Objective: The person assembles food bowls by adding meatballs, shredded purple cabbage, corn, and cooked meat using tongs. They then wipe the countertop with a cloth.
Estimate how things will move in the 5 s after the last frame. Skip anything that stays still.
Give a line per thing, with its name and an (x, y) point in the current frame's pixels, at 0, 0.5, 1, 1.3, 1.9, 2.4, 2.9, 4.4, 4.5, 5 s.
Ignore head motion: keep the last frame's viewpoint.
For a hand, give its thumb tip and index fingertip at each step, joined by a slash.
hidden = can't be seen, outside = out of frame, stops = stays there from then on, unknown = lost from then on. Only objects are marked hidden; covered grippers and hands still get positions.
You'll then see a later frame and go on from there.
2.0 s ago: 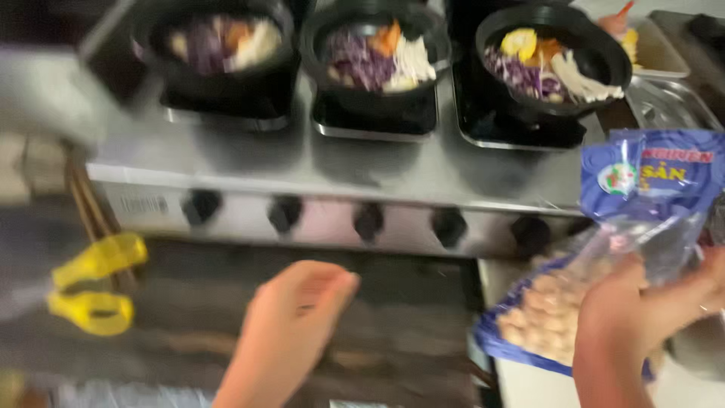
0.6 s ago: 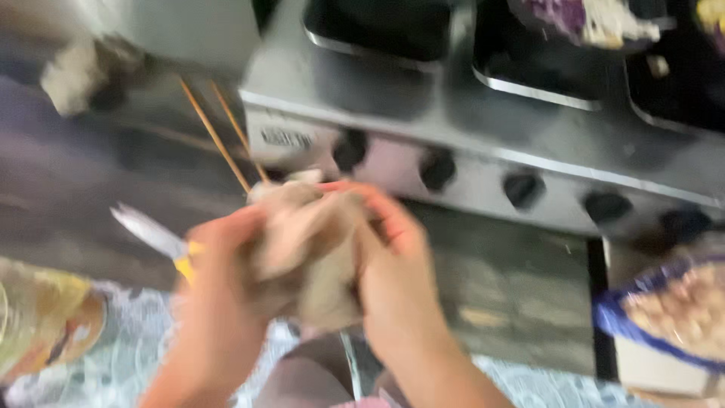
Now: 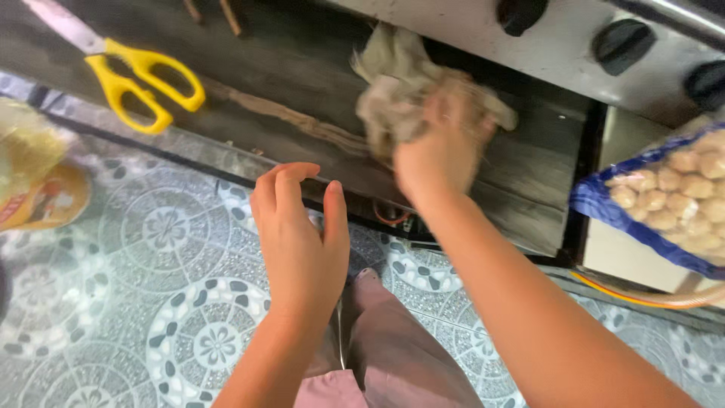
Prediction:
beige wiping cloth: (417, 93) (483, 181) (260, 43) (366, 137) (192, 67) (509, 153) (258, 90) hidden hidden hidden
left hand: (335, 188)/(313, 169) (335, 163)/(299, 116) (236, 142)/(193, 89) (201, 103)/(171, 53) (140, 71)/(98, 12) (138, 91)/(99, 21) (297, 148)/(320, 127) outside outside outside
right hand: (414, 118)/(439, 77) (491, 201)/(510, 162) (268, 84)/(291, 41) (375, 194)/(379, 181) (255, 168)/(265, 129) (449, 176)/(471, 171) (314, 153)/(335, 151) outside outside outside

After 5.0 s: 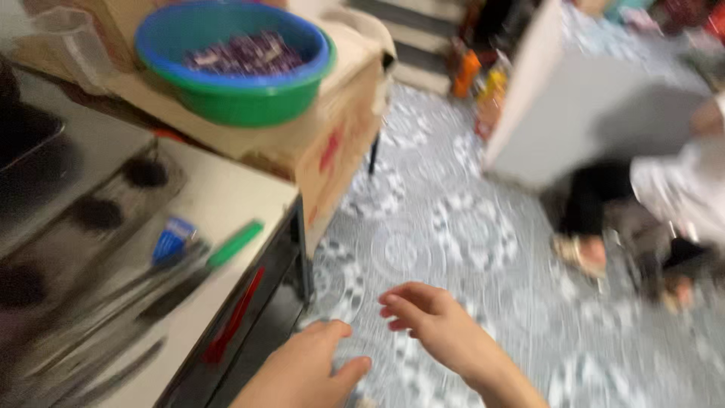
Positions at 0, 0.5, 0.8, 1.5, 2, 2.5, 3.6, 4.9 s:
handful of shredded purple cabbage: hidden hidden hidden (210, 36) (222, 21) (234, 4) (132, 47) hidden
left hand: (370, 355)/(352, 324) (286, 77)/(275, 70) (273, 73)/(268, 77) (238, 65)/(242, 71) (234, 65)/(238, 71) (222, 51)/(222, 58) (33, 145)/(10, 103) outside
right hand: (393, 295)/(382, 298) (286, 66)/(282, 66) (268, 118)/(220, 96) (203, 88)/(188, 92) (217, 138)/(204, 140) (188, 44)/(181, 47) (44, 68)/(25, 89) outside

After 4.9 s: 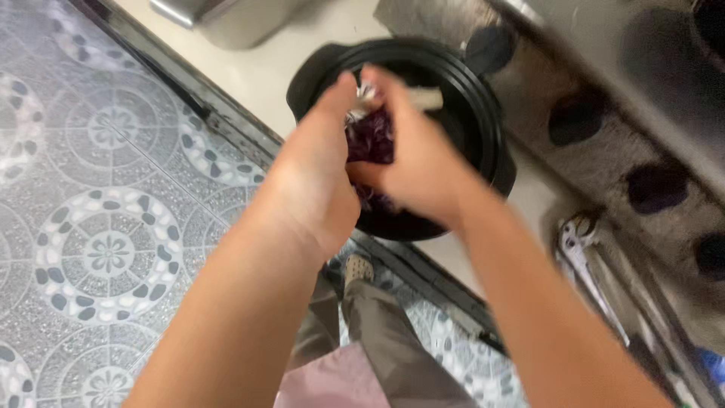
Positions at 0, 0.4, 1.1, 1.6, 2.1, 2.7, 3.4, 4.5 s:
black clay pot: (406, 138) (406, 138) (406, 138) (406, 138) (406, 138) (398, 157) (421, 153) (421, 153)
handful of shredded purple cabbage: (369, 142) (363, 154) (394, 171) stops
left hand: (341, 83)/(374, 98) (323, 70)/(333, 122) (352, 111)/(334, 99) (369, 138)/(379, 91) (395, 162)/(389, 119) (335, 171)/(340, 116) (364, 194)/(362, 150) (362, 181)/(346, 141)
right hand: (358, 177)/(374, 87) (390, 166)/(390, 130) (464, 130)/(446, 105) (420, 156)/(429, 119) (403, 217)/(418, 199) (459, 214)/(457, 218) (396, 250)/(395, 236) (400, 166)/(391, 159)

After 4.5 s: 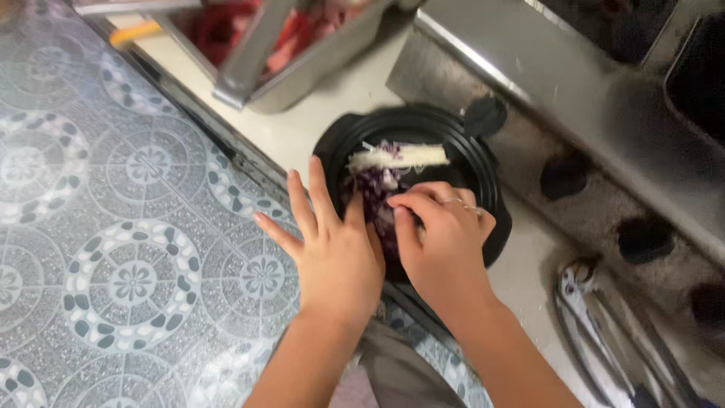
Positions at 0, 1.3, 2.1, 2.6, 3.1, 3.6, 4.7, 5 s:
corn cob slice: hidden hidden outside (550, 10) (465, 213) (441, 229) stops
left hand: (367, 229)/(353, 195) outside outside outside (396, 274)/(391, 282) (420, 292)/(413, 270) (386, 277)/(379, 264) (389, 279)/(383, 267)
right hand: (399, 217)/(392, 210) outside outside (541, 33)/(576, 3) (486, 239)/(497, 220) (378, 333)/(411, 291) (361, 336)/(383, 311) (359, 332)/(387, 300)

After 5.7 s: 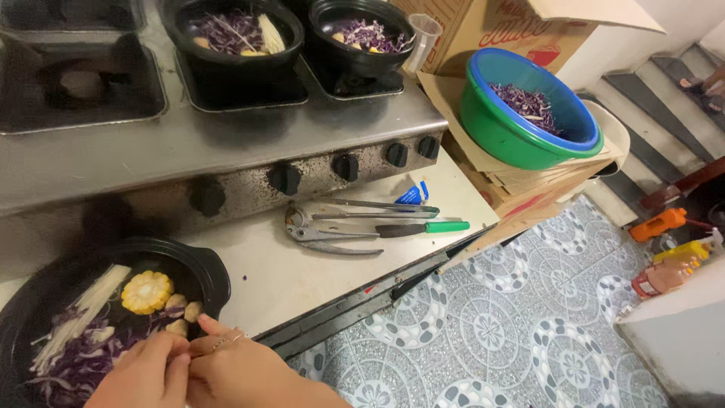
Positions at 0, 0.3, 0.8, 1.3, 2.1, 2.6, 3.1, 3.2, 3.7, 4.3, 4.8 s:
black clay pot: (111, 329) (111, 329) (111, 329) (111, 329) (132, 310) (133, 296) (133, 289) (133, 290) (127, 297) (124, 293) (121, 289)
left hand: (187, 354)/(179, 344) (184, 357)/(177, 351) (194, 363)/(182, 360) (149, 403)/(129, 394) (118, 367)/(96, 372) (122, 350)/(99, 343) (128, 346)/(104, 350) (123, 345)/(98, 351) (108, 353)/(85, 361) (93, 359)/(65, 369) (91, 359)/(62, 362)
right hand: (188, 381)/(196, 376) (185, 385)/(199, 389) (190, 371)/(185, 363) (206, 362)/(201, 329) (203, 327)/(203, 332) (210, 313)/(219, 316) (215, 306)/(226, 315) (211, 309)/(225, 314) (201, 320)/(215, 317) (188, 324)/(206, 312) (188, 319)/(205, 310)

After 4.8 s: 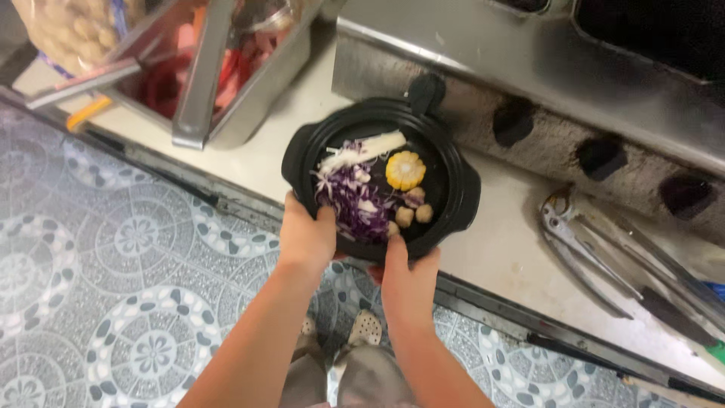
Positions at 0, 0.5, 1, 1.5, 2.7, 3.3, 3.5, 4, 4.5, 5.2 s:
black clay pot: (381, 179) (380, 174) (382, 177) (390, 200) (510, 5) outside outside outside outside outside
left hand: (329, 210)/(313, 195) (328, 209)/(307, 195) (330, 207)/(311, 197) (354, 227)/(332, 218) (421, 43)/(399, 39) outside outside outside outside outside
right hand: (396, 237)/(407, 236) (403, 233)/(412, 232) (402, 229)/(408, 231) (435, 238)/(460, 241) (561, 144)/(588, 118) outside outside/(511, 6) outside outside (178, 90)/(234, 72)

